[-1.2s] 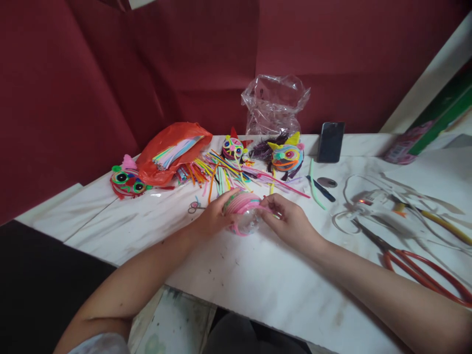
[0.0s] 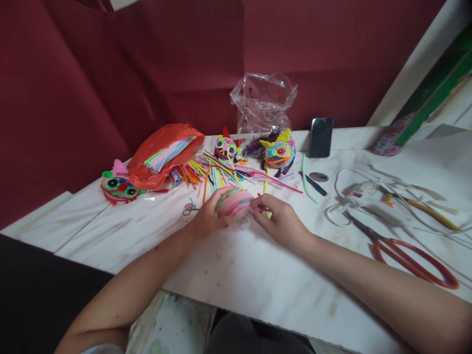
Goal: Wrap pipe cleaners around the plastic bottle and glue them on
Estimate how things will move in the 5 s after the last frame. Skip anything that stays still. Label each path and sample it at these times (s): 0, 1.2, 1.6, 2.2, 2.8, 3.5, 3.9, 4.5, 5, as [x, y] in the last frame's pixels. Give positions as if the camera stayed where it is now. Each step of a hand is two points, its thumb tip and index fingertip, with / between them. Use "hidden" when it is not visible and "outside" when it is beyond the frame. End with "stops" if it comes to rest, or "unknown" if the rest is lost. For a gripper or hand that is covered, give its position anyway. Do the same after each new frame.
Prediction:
white hot glue gun: [361, 193] [361, 193] [367, 192] [376, 180] [284, 224] [288, 217] [287, 217] [287, 216] [281, 221]
pink pipe cleaner: [251, 205] [245, 180] [244, 177] [242, 183] [244, 189] [248, 190] stops
left hand: [238, 216]/[233, 190] [227, 194]/[230, 189] [231, 200]/[224, 197] [226, 200]/[222, 186] [233, 205]/[227, 188] stops
right hand: [254, 210]/[253, 212] [406, 120]/[397, 119] [374, 199]/[377, 198] [372, 195]/[368, 200] [282, 242]/[279, 241] [285, 234]/[281, 240] [285, 235]/[280, 244] [285, 235]/[281, 243] [282, 238]/[274, 241]

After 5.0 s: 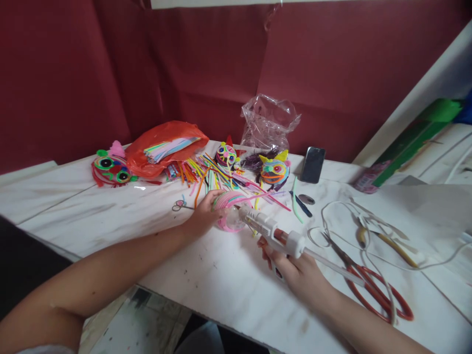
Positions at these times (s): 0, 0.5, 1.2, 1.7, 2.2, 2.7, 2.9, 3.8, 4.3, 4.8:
white hot glue gun: [270, 230] [271, 231] [278, 225] [275, 223] [274, 222] [276, 222] [273, 222] [271, 225] [273, 223] [276, 225]
right hand: [270, 246]/[260, 250] [271, 244]/[264, 252] [273, 239]/[269, 251] stops

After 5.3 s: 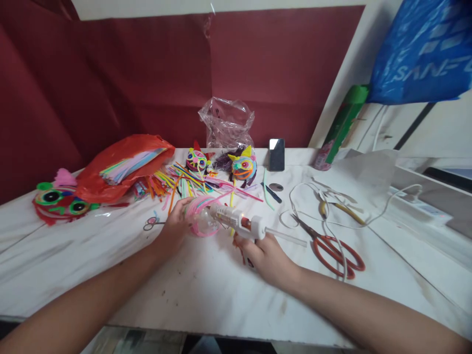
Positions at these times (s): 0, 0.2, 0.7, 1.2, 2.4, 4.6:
white hot glue gun: [238, 221] [241, 219] [244, 222] [242, 224] [284, 181] [292, 197]
right hand: [240, 236]/[239, 244] [241, 235]/[240, 244] [241, 239]/[239, 247] [240, 239]/[240, 248] [281, 195]/[279, 198] [232, 216]/[231, 194]

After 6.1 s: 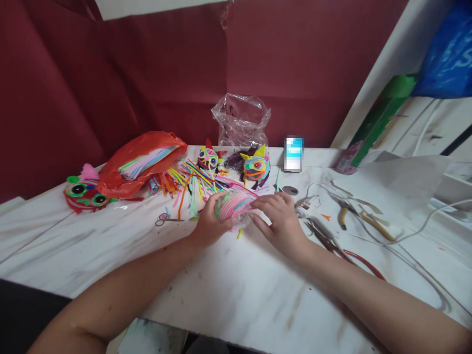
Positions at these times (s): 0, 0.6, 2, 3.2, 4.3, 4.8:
pink pipe cleaner: [246, 202] [250, 211] [250, 212] [237, 212] stops
left hand: [235, 218]/[226, 195] [239, 225]/[230, 197] [241, 220]/[232, 199] [240, 214]/[235, 199] stops
right hand: [254, 213]/[250, 209] [252, 216]/[251, 219] [250, 216]/[251, 219] [247, 222]/[252, 209] [247, 221]/[251, 205] [248, 217]/[247, 203]

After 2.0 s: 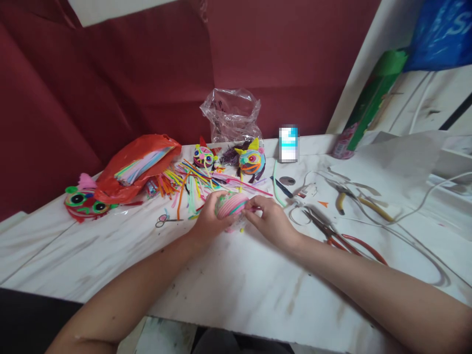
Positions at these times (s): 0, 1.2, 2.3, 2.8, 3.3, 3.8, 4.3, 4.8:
plastic bottle wrapped in pipe cleaners: [232, 208] [236, 209] [234, 210] [234, 210] [234, 204] [230, 204] [224, 199] [229, 203]
pink pipe cleaner: [245, 206] [233, 208] [232, 210] [231, 209] [238, 202] [234, 204] [229, 198] [234, 201]
left hand: [237, 215]/[227, 195] [235, 209]/[230, 195] [235, 207]/[233, 197] [233, 204]/[232, 198] [237, 212]/[224, 193] [238, 219]/[220, 188] [232, 210]/[216, 188] [237, 218]/[220, 189]
right hand: [246, 210]/[247, 213] [243, 216]/[247, 203] [243, 215]/[246, 199] [243, 211]/[242, 198] [244, 207]/[248, 197] [242, 211]/[249, 203] [279, 177]/[276, 172] [311, 206]/[315, 206]

